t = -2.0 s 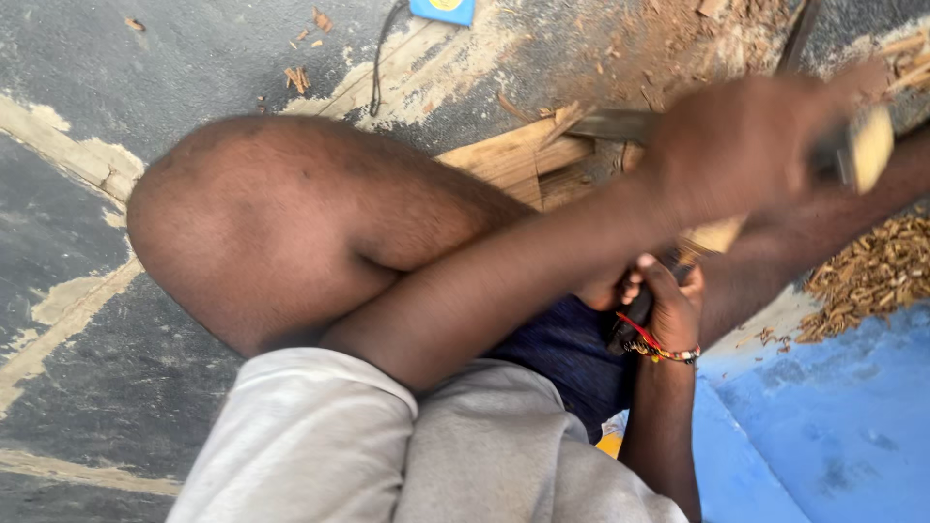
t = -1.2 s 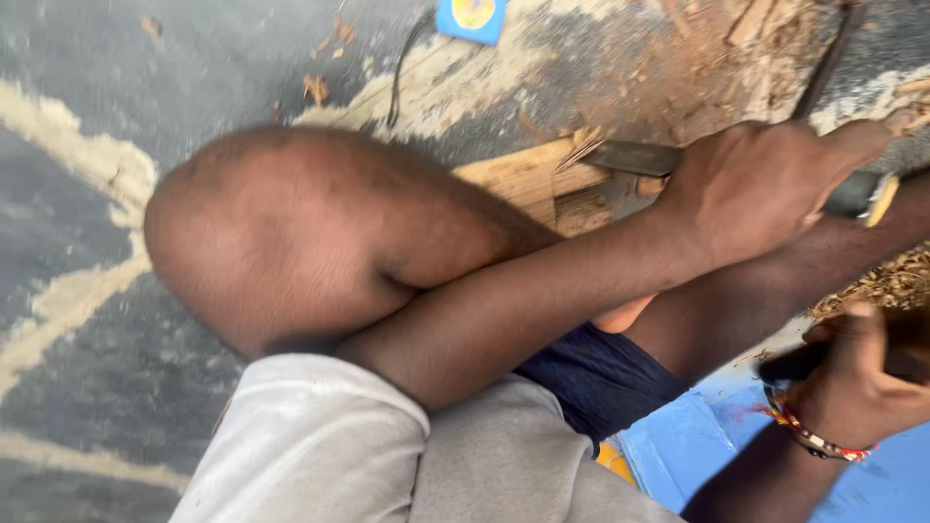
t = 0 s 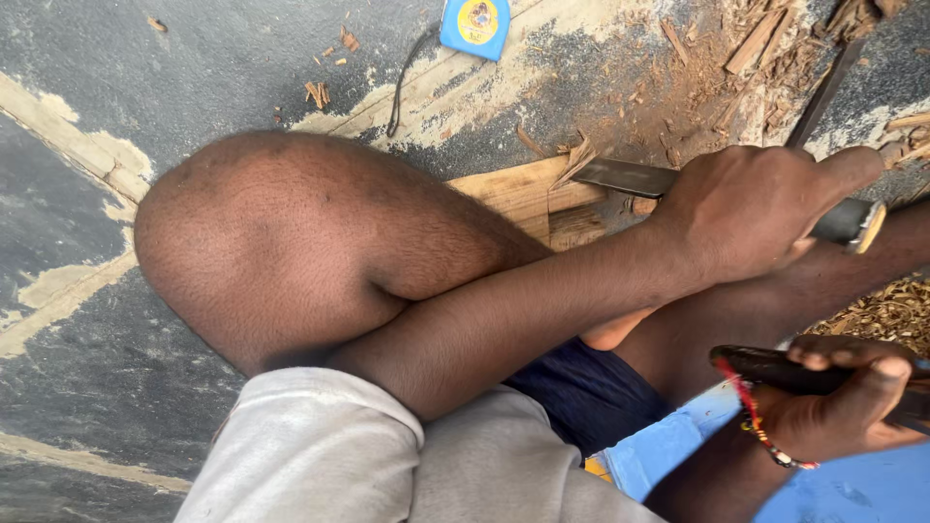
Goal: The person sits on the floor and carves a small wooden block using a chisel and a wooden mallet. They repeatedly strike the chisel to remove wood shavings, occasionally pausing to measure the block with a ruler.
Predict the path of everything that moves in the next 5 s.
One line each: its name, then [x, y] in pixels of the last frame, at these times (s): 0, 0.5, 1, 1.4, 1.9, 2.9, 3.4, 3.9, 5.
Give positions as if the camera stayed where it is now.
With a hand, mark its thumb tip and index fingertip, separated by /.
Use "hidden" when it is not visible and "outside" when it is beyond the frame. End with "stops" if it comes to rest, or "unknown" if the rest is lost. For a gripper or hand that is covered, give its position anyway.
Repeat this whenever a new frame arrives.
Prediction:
wide steel chisel with dark handle: [705, 193] [702, 161] [715, 133] [708, 175] [694, 153] [707, 184] [715, 167] [708, 182] [667, 198]
wooden mallet with dark handle: [894, 389] [866, 258] [709, 239] [801, 273] [849, 278] [880, 327] hidden hidden hidden
left hand: [818, 213]/[876, 148] [821, 154]/[859, 111] [840, 142]/outside [824, 185]/[868, 142] [802, 134]/[834, 87] [832, 196]/[841, 163] [805, 220]/[782, 218] [766, 231]/[745, 214] [784, 217]/[769, 214]
right hand: [838, 335]/[893, 334] [814, 291]/[870, 286] [654, 271]/[659, 272] [709, 299]/[725, 281] [757, 285]/[795, 276] [802, 332]/[877, 328] unknown

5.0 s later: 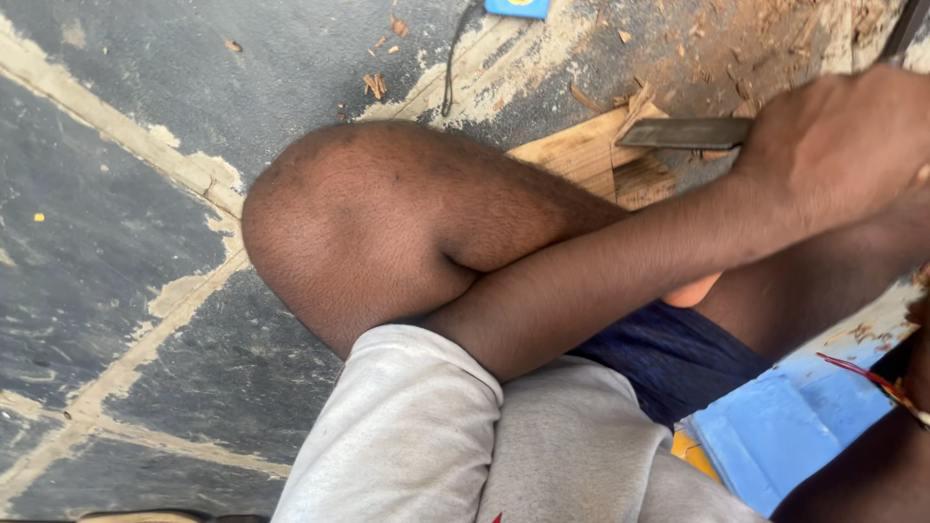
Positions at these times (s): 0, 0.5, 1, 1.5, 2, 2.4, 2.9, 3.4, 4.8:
wide steel chisel with dark handle: [748, 134] [777, 93] outside [657, 107] outside [667, 124] [676, 86] [645, 21] outside
wooden mallet with dark handle: hidden [911, 225] [888, 244] [838, 226] [891, 168] [884, 173] [902, 161] [907, 160] [893, 162]
notched wooden block: [596, 157] [596, 157] [596, 157] [644, 138] [682, 66] [692, 155] [738, 125] [720, 95] hidden
left hand: [908, 127]/[887, 129] outside/[908, 74] [801, 15]/outside [646, 160]/[639, 105] [738, 36]/outside [708, 185]/[731, 153] [716, 184]/[727, 79] [714, 135]/[718, 25] outside
right hand: [882, 192]/outside [818, 267]/[895, 241] [794, 281]/[785, 261] [770, 258]/[756, 254] [827, 195]/[792, 207] [840, 186]/[803, 198] [846, 182]/[809, 194] [837, 198]/[803, 201] [801, 210]/[805, 206]

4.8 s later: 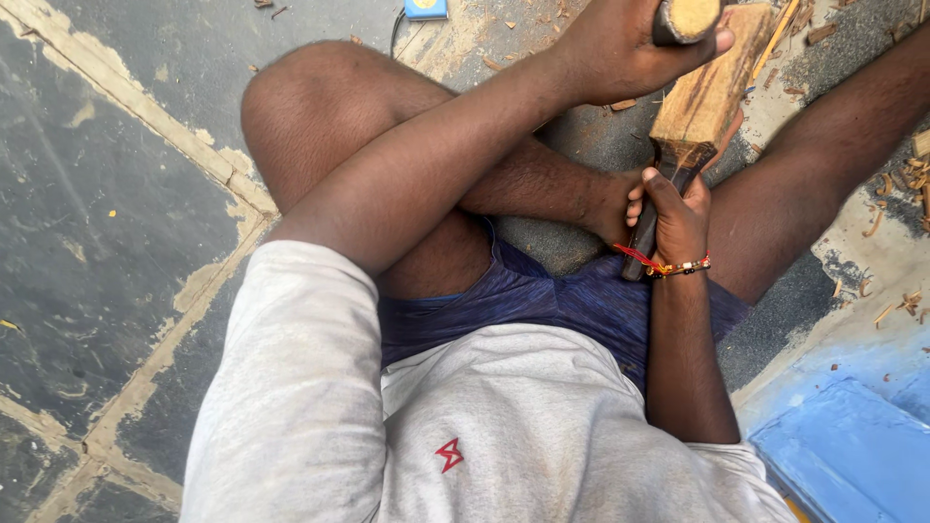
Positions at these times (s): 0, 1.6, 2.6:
wide steel chisel with dark handle: [661, 36] [645, 10] [612, 32]
wooden mallet with dark handle: [693, 119] [915, 188] [908, 169]
left hand: [719, 41]/[701, 19] [688, 14]/[675, 5] [655, 41]/[649, 33]
right hand: [649, 171]/[655, 170] [919, 176]/[926, 167] [862, 152]/[891, 147]

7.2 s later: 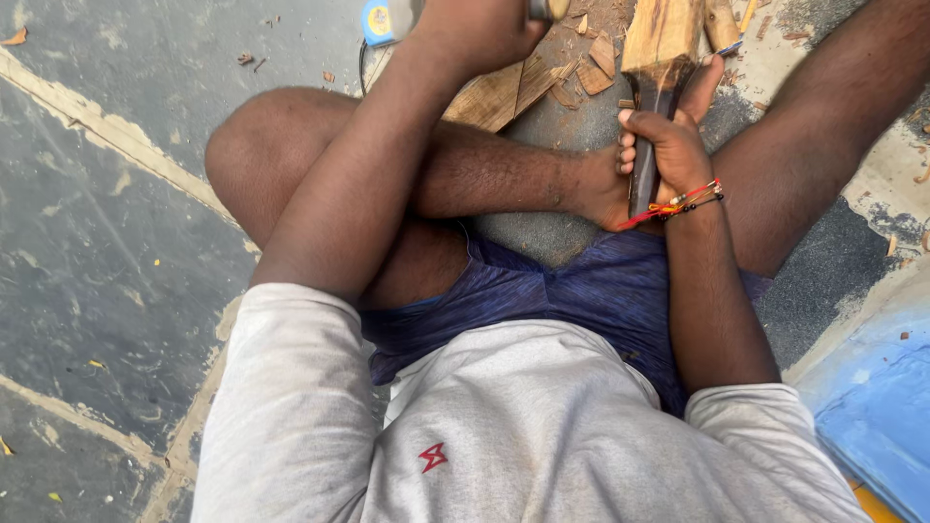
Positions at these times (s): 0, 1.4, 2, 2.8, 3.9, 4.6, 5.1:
wide steel chisel with dark handle: hidden [638, 5] [644, 85] [651, 79] [648, 78] [643, 77] [649, 87]
wooden mallet with dark handle: [660, 58] [682, 74] [836, 118] [795, 106] [781, 100] [772, 85] [797, 92]
right hand: [625, 118]/[626, 125] [680, 96]/[653, 106] [769, 174]/[765, 157] [737, 176]/[747, 164] [719, 169]/[737, 158] [717, 159]/[732, 151] [740, 160]/[753, 151]

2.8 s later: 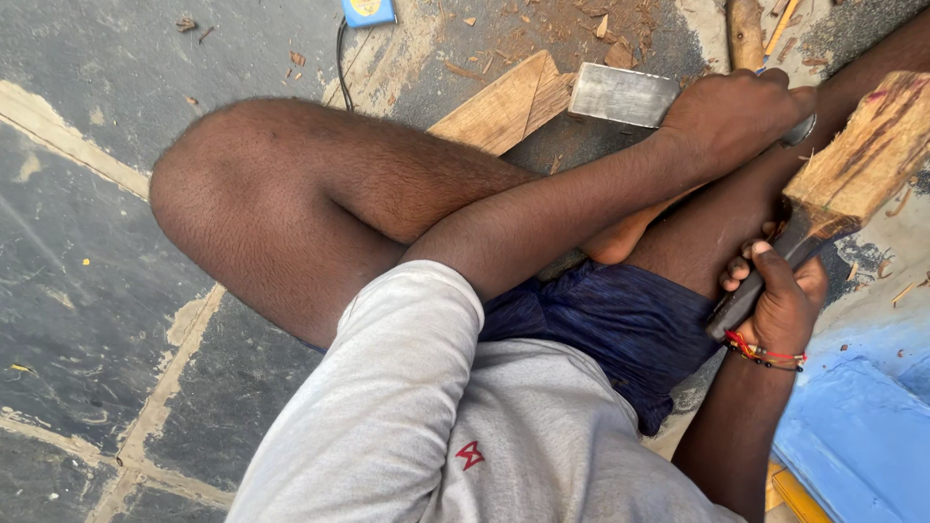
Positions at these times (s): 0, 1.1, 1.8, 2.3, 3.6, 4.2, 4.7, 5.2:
wide steel chisel with dark handle: [683, 108] [679, 103] [674, 103] [678, 114] [675, 98] [669, 88] [671, 80] [661, 75]
wooden mallet with dark handle: [840, 182] [830, 178] [827, 164] [851, 175] [854, 167] [812, 159] [874, 168] [787, 152]
left hand: [778, 122]/[786, 100] [768, 114]/[777, 99] [766, 113]/[786, 91] [766, 128]/[776, 107] [759, 110]/[773, 96] [748, 102]/[770, 79] [752, 99]/[770, 73] [750, 90]/[760, 63]
right hand: [759, 245]/[771, 231] [744, 240]/[765, 229] [746, 233]/[763, 225] [769, 236]/[785, 226] [757, 230]/[790, 220] [745, 234]/[777, 222] [756, 223]/[801, 204] [735, 233]/[776, 209]

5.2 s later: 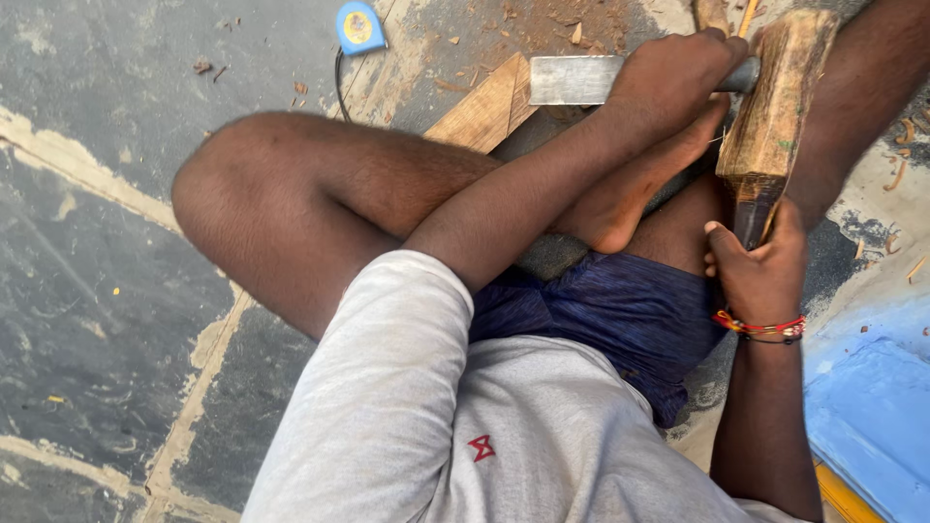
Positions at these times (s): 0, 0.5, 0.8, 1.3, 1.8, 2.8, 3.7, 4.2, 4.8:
wide steel chisel with dark handle: [635, 78] [630, 84] [616, 79] [621, 66] [615, 67] [605, 58] [616, 41] [586, 33] [601, 12]
wooden mallet with dark handle: [764, 138] [819, 141] [763, 134] [821, 135] [782, 121] [815, 122] [762, 105] [737, 93] [821, 101]
left hand: [722, 84]/[728, 57] [718, 88]/[721, 69] [704, 88]/[708, 65] [709, 67]/[718, 40] [707, 71]/[709, 43] [698, 59]/[704, 26] [689, 54]/[703, 27] [663, 29]/[683, 8] outside
right hand: [724, 221]/[761, 195] [742, 207]/[776, 192] [716, 216]/[748, 200] [744, 196]/[765, 181] [711, 194]/[745, 176] [715, 190]/[786, 157] [729, 182]/[801, 163] [703, 177]/[761, 153] [735, 168]/[756, 155]

